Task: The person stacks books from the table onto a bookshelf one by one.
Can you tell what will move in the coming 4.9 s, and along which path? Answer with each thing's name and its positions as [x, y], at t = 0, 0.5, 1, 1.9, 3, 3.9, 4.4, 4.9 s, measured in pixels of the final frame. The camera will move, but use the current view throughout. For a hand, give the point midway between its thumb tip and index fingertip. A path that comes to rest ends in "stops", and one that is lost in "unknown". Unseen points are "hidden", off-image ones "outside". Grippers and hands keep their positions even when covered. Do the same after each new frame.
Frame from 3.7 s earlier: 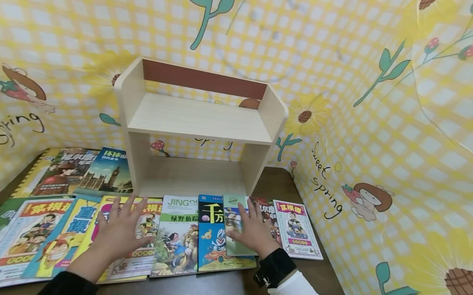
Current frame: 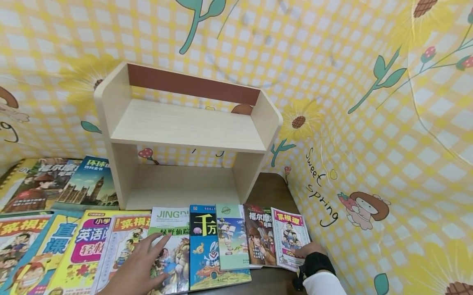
white book with pink title banner: [292, 239] [282, 239] [271, 238] [217, 238] [205, 223] [191, 185] [189, 170] [193, 154]
left hand: [167, 254] [168, 249] [184, 244] [189, 218] [159, 199] [139, 181] [141, 170] [158, 158]

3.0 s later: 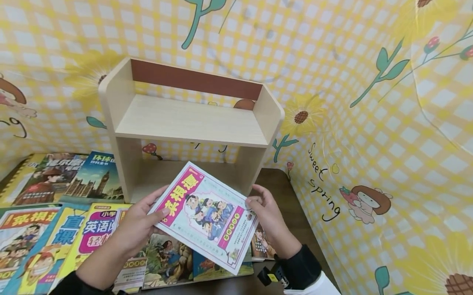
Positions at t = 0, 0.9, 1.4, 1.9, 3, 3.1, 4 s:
white book with pink title banner: [207, 215] [192, 178] [191, 163] [195, 148] [197, 133] [198, 131] [199, 123]
left hand: [162, 193] [143, 175] [145, 165] [161, 153] [165, 138] [165, 136] [166, 125]
right hand: [242, 192] [225, 195] [225, 176] [226, 158] [221, 144] [221, 142] [220, 133]

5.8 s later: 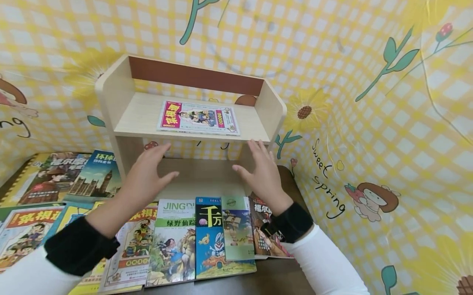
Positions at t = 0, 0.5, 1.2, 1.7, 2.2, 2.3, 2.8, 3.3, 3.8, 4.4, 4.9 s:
dark red detective book: [266, 233] [266, 233] [266, 233] [268, 231] [269, 229] [269, 230] [268, 229] [269, 229] [234, 242] [197, 247] [189, 240]

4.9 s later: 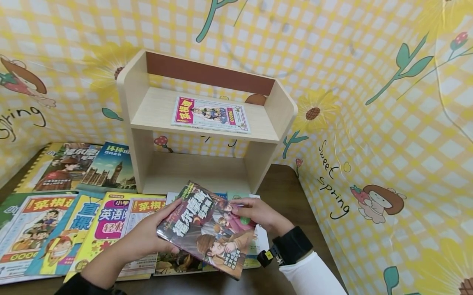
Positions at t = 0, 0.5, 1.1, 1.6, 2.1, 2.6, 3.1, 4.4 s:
dark red detective book: [207, 229] [198, 197] [196, 188] [200, 179] [205, 186] [201, 190] [196, 196] [197, 188]
left hand: [175, 219] [164, 201] [157, 193] [161, 187] [168, 192] [167, 197] [166, 201] [170, 191]
right hand: [224, 203] [233, 190] [226, 194] [231, 190] [232, 194] [222, 195] [216, 200] [211, 192]

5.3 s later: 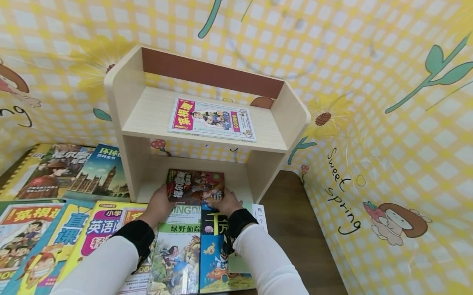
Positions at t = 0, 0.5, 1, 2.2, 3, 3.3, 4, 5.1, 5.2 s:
dark red detective book: [196, 186] [197, 181] [198, 175] [199, 207] stops
pale green book with white stripe: [245, 238] [245, 238] [245, 238] [245, 238] [253, 241] [254, 242] [255, 243] [200, 281] [198, 279]
left hand: [169, 191] [165, 188] [167, 185] [159, 200] [169, 237] [168, 243] [175, 249] [165, 256] [163, 254]
right hand: [210, 193] [212, 191] [211, 189] [235, 211] [253, 240] unknown

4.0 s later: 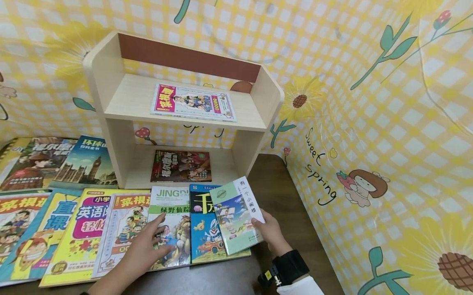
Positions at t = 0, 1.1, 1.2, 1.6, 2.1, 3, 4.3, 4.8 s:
pale green book with white stripe: [238, 215] [188, 239] [187, 237] [182, 212] [178, 192] [188, 143] [193, 116] [195, 109]
left hand: [164, 228] [155, 232] [153, 230] [143, 215] [138, 202] [143, 150] [155, 118] [158, 110]
right hand: [246, 213] [205, 223] [206, 217] [212, 196] [213, 190] [221, 153] [219, 123] [219, 118]

